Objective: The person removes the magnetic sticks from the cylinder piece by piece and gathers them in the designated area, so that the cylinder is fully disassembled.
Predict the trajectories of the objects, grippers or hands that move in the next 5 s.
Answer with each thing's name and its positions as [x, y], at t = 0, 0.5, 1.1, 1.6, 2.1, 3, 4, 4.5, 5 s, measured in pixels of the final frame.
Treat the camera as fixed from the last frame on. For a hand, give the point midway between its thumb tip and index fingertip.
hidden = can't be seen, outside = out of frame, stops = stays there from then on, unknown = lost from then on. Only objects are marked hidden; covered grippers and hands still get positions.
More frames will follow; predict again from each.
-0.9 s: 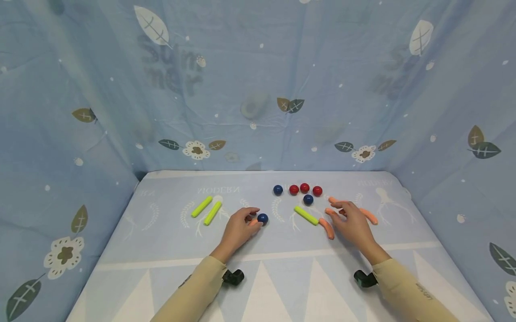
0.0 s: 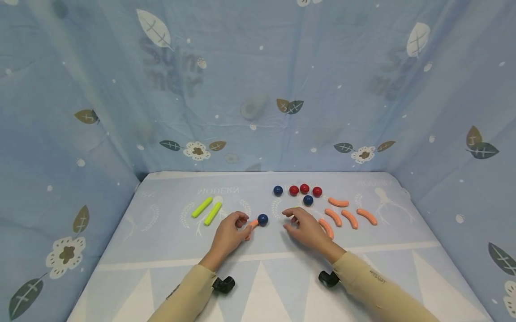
blue magnetic ball: [263, 219] [263, 219] [265, 221] [265, 221] [269, 215] [283, 200] stops
curved orange magnetic stick: [253, 224] [253, 225] [252, 223] [253, 221] [253, 222] [253, 223] [253, 223] [242, 215] [237, 213]
left hand: [248, 223] [247, 224] [250, 223] [250, 223] [250, 223] [250, 224] [250, 224] [239, 217] [234, 215]
right hand: [281, 220] [262, 219] [260, 222] [260, 222] [264, 217] [279, 201] [279, 204] [272, 221] [269, 227]

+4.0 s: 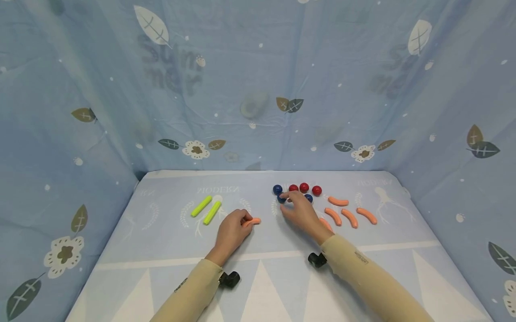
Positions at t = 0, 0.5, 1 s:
curved orange magnetic stick: [252, 222] [241, 214] [237, 213]
left hand: [249, 223] [239, 216] [233, 214]
right hand: [278, 203] [271, 220] [269, 227]

